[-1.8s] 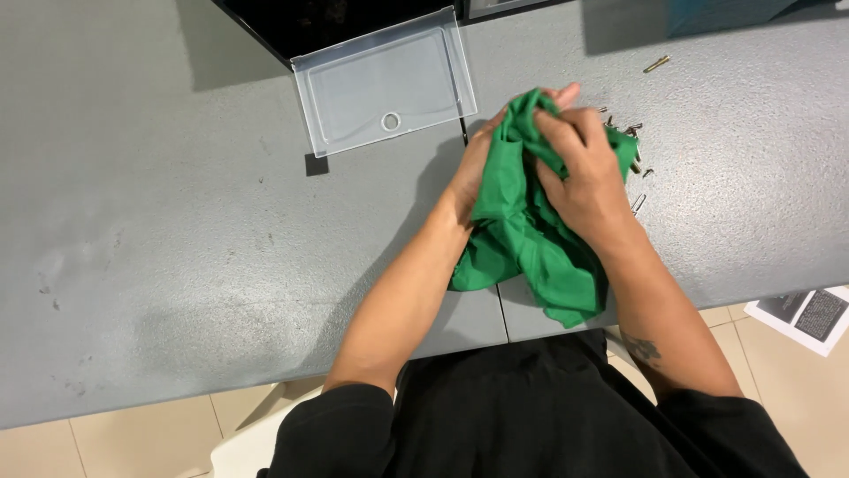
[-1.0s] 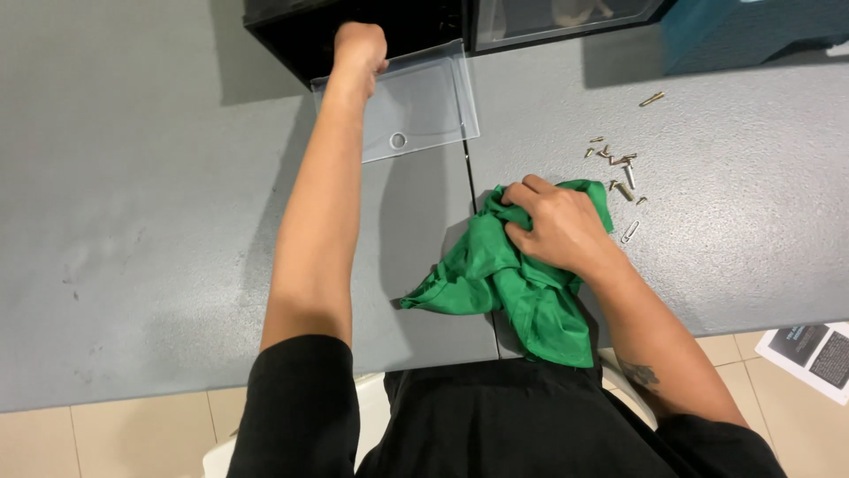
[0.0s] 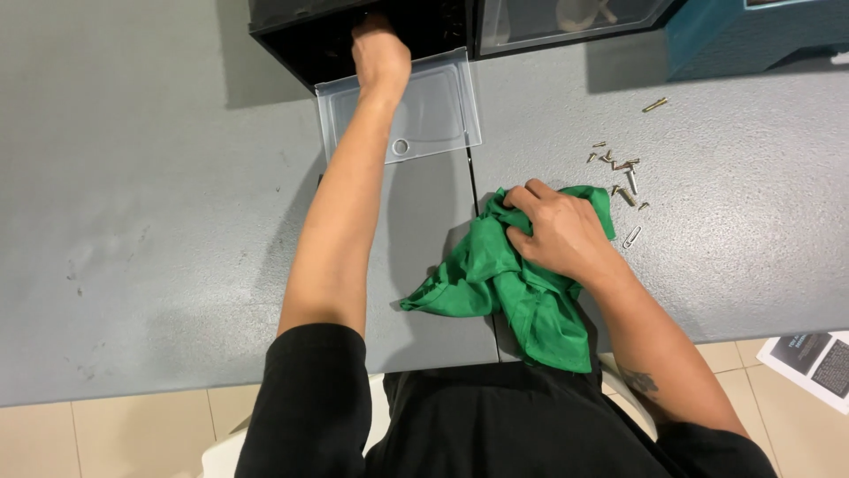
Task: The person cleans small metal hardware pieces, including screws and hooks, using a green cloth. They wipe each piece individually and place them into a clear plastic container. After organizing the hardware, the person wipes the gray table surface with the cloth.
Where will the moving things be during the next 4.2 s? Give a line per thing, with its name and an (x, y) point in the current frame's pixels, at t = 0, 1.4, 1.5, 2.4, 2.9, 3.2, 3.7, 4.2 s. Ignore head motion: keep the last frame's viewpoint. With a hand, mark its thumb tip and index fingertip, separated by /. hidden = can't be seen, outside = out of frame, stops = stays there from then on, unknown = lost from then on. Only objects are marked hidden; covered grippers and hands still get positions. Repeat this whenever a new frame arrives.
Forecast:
green cloth: (517, 276) (525, 270) (525, 270) (534, 265) (551, 264) (540, 265) (557, 267) (590, 265)
left hand: (385, 39)/(388, 30) (320, 45)/(314, 27) (321, 43)/(316, 32) (333, 35)/(340, 13) (336, 59)/(343, 38) (547, 133)/(575, 117) (594, 132)/(607, 130) (584, 125)/(590, 120)
right hand: (514, 229)/(510, 202) (510, 230)/(507, 202) (510, 230)/(507, 202) (512, 227)/(509, 198) (503, 229)/(507, 203) (499, 230)/(502, 200) (506, 231)/(506, 196) (631, 125)/(629, 127)

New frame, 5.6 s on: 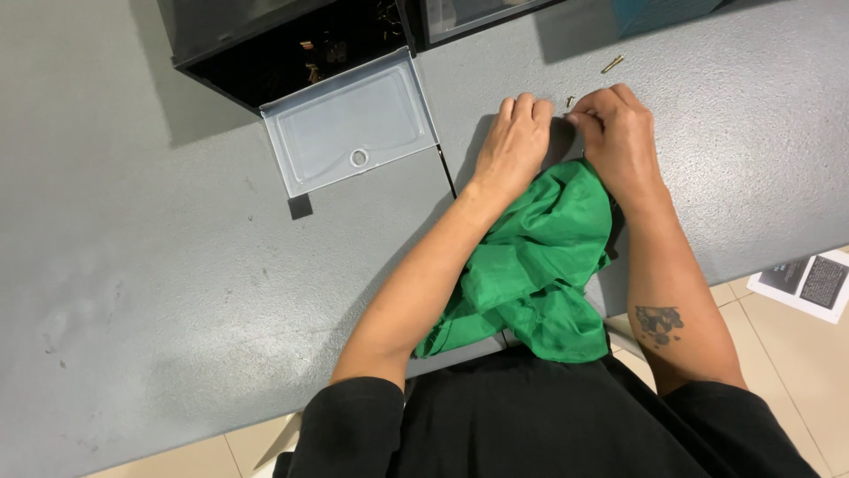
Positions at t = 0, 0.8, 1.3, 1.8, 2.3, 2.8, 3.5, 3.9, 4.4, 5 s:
bunch of small metal screws: (564, 117) (564, 121) (582, 129) (581, 129) (545, 114) (549, 131) hidden hidden (538, 121) hidden
left hand: (534, 130)/(540, 117) (542, 118)/(544, 103) (547, 147)/(562, 137) (550, 144)/(568, 134) (540, 100)/(541, 83) (535, 106)/(557, 104) (575, 137)/(572, 125) (576, 159)/(577, 156) (525, 98)/(536, 106) (562, 111)/(579, 114)
right hand: (579, 115)/(582, 110) (573, 119)/(572, 110) (609, 88)/(610, 86) (600, 93)/(602, 89) (593, 94)/(594, 90) (554, 123)/(550, 105) (593, 121)/(583, 105) (587, 117)/(581, 108) (604, 115)/(598, 109) (640, 106)/(640, 96)

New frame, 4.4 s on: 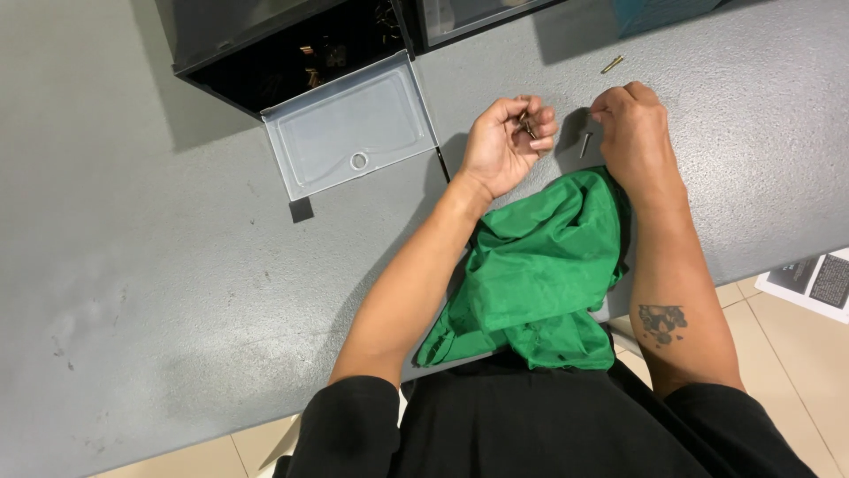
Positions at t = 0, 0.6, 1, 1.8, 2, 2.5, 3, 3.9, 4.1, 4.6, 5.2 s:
green cloth: (541, 270) (541, 270) (541, 270) (541, 270) (541, 270) (541, 270) (541, 270) (526, 293) (522, 286) (527, 260) (525, 279)
bunch of small metal screws: (527, 125) hidden hidden (538, 128) (544, 131) (535, 137) (540, 132) hidden hidden (478, 113) (520, 128)
brass paper clip: (612, 65) (612, 65) (612, 65) (612, 65) (612, 65) (604, 79) (598, 91) hidden hidden hidden hidden
left hand: (521, 99)/(532, 107) (558, 111)/(575, 114) (599, 164)/(574, 152) (533, 101)/(543, 105) (547, 111)/(564, 92) (531, 102)/(575, 100) (534, 98)/(574, 93) (585, 203)/(573, 189) (540, 206)/(539, 198) (517, 110)/(527, 115) (519, 79)/(565, 77)
right hand: (600, 114)/(595, 108) (636, 105)/(636, 95) (620, 154)/(647, 147) (604, 129)/(608, 127) (590, 108)/(597, 107) (614, 92)/(606, 54) (610, 90)/(609, 85) (519, 255)/(509, 238) (618, 191)/(617, 161) (637, 199)/(625, 187) (662, 170)/(662, 165)

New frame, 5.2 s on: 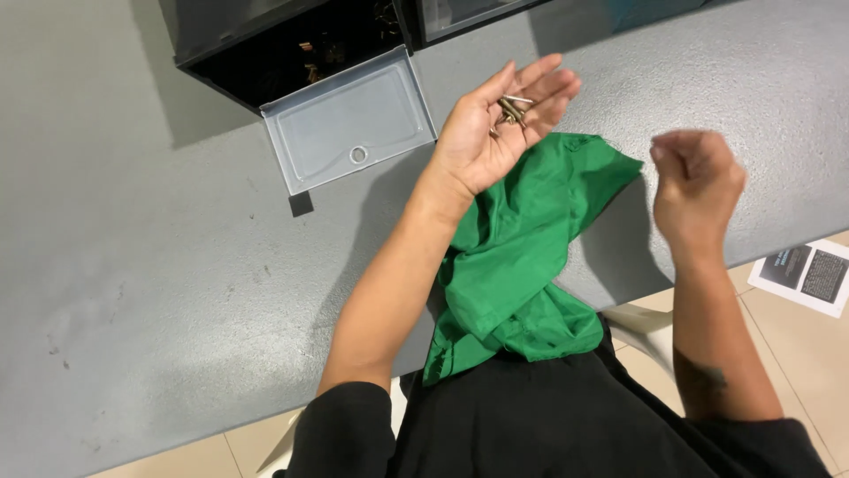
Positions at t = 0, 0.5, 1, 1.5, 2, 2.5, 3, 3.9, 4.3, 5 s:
green cloth: (520, 255) (520, 255) (509, 263) (506, 237) (513, 253) (516, 250) (517, 252) (526, 255) (530, 248) (520, 249)
bunch of small metal screws: (512, 112) (513, 143) (460, 122) (467, 129) (474, 136) (482, 143) (481, 142) (469, 143) (467, 141) (475, 138)
silver paper clip: hidden (512, 152) (461, 132) (469, 139) (476, 146) (484, 154) (484, 155) (476, 151) (472, 150) (479, 148)
left hand: (510, 61)/(556, 59) (492, 106)/(520, 111) (425, 84)/(471, 54) (471, 100)/(507, 88) (447, 96)/(499, 74) (442, 97)/(499, 69) (443, 97)/(503, 69) (453, 99)/(478, 86) (445, 99)/(479, 80) (447, 94)/(490, 66)
right hand: (656, 152)/(656, 147) (514, 130)/(505, 120) (522, 214)/(513, 178) (475, 159)/(494, 98) (502, 161)/(472, 139) (525, 145)/(501, 119) (523, 143)/(500, 121) (535, 147)/(516, 125) (556, 129)/(539, 105) (557, 135)/(542, 109)

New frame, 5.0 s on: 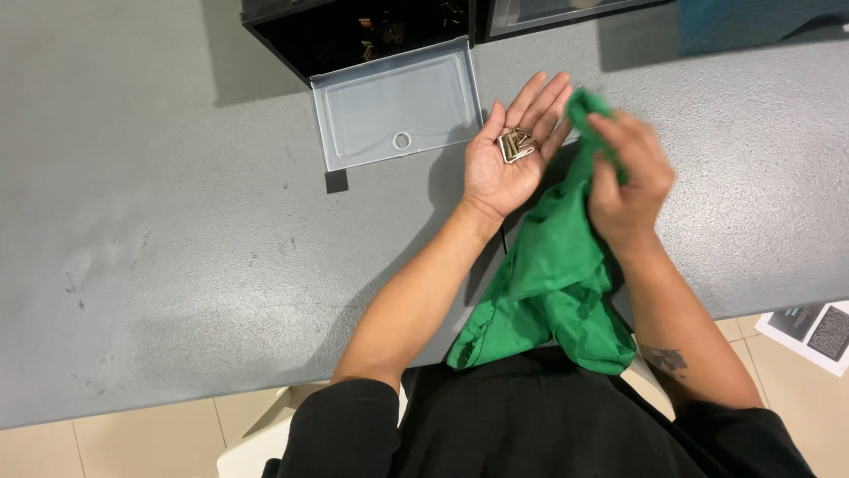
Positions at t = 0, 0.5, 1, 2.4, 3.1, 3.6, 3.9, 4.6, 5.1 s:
green cloth: (557, 259) (553, 262) (552, 266) (554, 262) (561, 254) (556, 263) (557, 256) (597, 267) (599, 267)
bunch of small metal screws: (516, 143) (523, 151) (520, 153) (522, 145) (531, 139) (528, 149) (528, 153) (464, 97) hidden
silver paper clip: (520, 154) (527, 163) (525, 161) hidden (534, 146) (531, 159) (528, 162) (462, 105) hidden
left hand: (495, 96)/(543, 73) (505, 99)/(557, 78) (504, 100)/(558, 88) (512, 109)/(531, 119) (514, 106)/(555, 96) (517, 107)/(564, 88) (518, 107)/(559, 96) (446, 53)/(482, 46) outside
right hand: (605, 151)/(595, 122) (578, 154)/(561, 132) (564, 159)/(542, 143) (576, 151)/(553, 143) (600, 140)/(583, 116) (572, 156)/(551, 133) (605, 146)/(587, 118) (640, 148)/(623, 123) (607, 159)/(594, 138)

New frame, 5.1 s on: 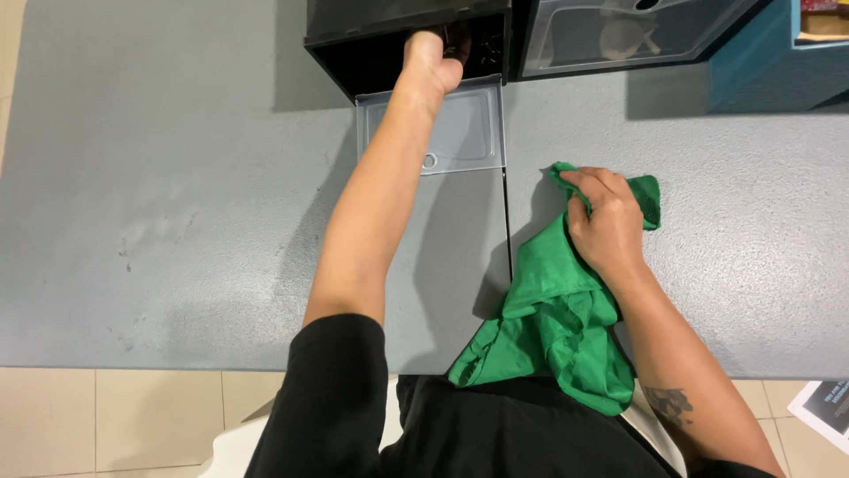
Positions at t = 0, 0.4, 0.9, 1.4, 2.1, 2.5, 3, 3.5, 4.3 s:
green cloth: (560, 295) (570, 296) (572, 298) (561, 296) (552, 297) (548, 293) (552, 280) stops
clear plastic box door: (432, 127) (432, 127) (432, 127) (432, 127) (432, 127) (432, 127) (427, 129) (423, 108) (402, 85)
left hand: (439, 15)/(447, 9) outside (484, 15)/(488, 12) (448, 47)/(456, 63) (439, 37)/(434, 22) (453, 57)/(467, 44) (363, 153)/(358, 127) (365, 163)/(370, 156) (344, 105)/(338, 92)
right hand: (578, 197)/(566, 177) (578, 199)/(565, 179) (574, 202)/(562, 181) (572, 199)/(559, 179) (565, 199)/(551, 178) (562, 196)/(547, 175) (562, 185)/(590, 153) (449, 166)/(442, 32) (416, 137)/(424, 1)

